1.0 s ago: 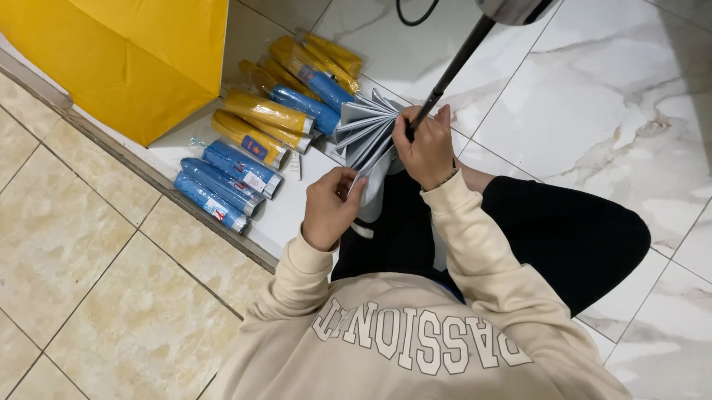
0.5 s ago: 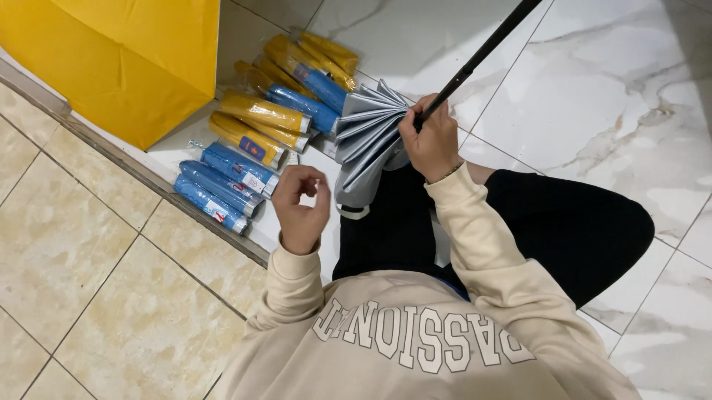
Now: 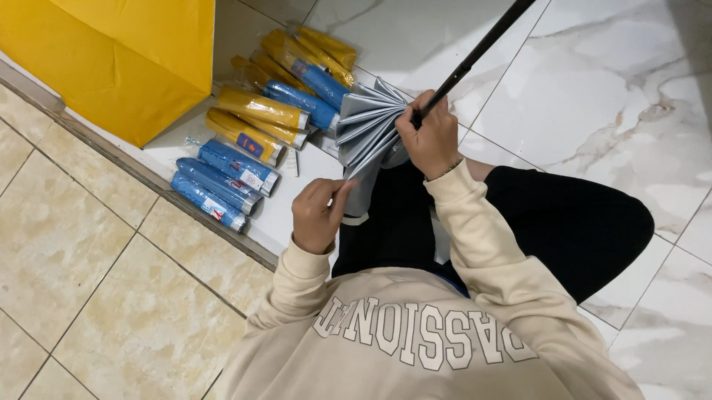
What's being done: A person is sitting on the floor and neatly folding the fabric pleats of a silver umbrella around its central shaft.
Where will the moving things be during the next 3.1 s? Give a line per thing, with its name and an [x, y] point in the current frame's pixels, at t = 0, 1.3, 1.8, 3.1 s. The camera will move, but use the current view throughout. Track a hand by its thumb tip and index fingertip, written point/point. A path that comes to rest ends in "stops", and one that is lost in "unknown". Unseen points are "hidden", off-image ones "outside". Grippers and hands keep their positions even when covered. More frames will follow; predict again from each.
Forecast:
silver folding umbrella: [384, 130] [384, 131] [385, 132] [407, 125]
left hand: [351, 181]/[349, 185] [393, 229]/[381, 213] [412, 212]/[415, 212] [399, 170]/[400, 169]
right hand: [408, 109]/[414, 111] [411, 107]/[415, 109] [409, 106]/[413, 108] [449, 119]/[446, 116]

